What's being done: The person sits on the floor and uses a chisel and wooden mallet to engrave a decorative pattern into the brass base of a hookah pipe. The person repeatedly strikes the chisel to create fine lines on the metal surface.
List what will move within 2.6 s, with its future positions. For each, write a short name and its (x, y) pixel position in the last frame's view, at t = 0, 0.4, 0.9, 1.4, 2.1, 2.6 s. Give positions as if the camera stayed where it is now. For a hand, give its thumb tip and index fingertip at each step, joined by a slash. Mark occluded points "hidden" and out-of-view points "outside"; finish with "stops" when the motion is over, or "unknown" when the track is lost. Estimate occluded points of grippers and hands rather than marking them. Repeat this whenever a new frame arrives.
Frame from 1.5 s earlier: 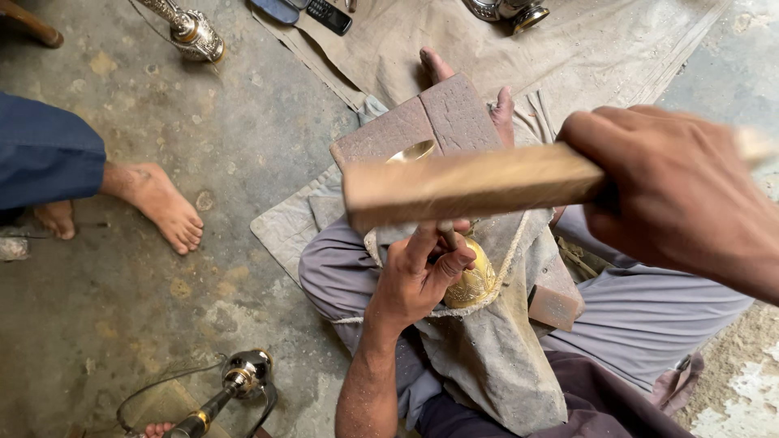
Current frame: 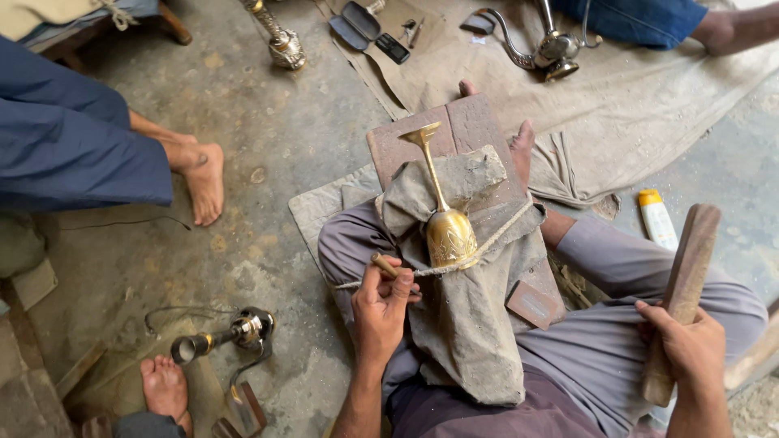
wooden mallet stick: (682, 304) (687, 312) (666, 243) (505, 60) (458, 100) (450, 116)
small metal chisel: (389, 269) (393, 275) (400, 198) (413, 176) (410, 172) (408, 172)
left hand: (407, 274)/(401, 266) (420, 284)/(403, 268) (426, 208)/(406, 191) (430, 187)/(412, 172) (426, 182)/(411, 170) (422, 181)/(410, 162)
right hand: (643, 305)/(652, 316) (647, 315)/(657, 325) (638, 285)/(658, 259) (518, 144)/(538, 83) (532, 118)/(520, 95) (513, 123)/(507, 93)

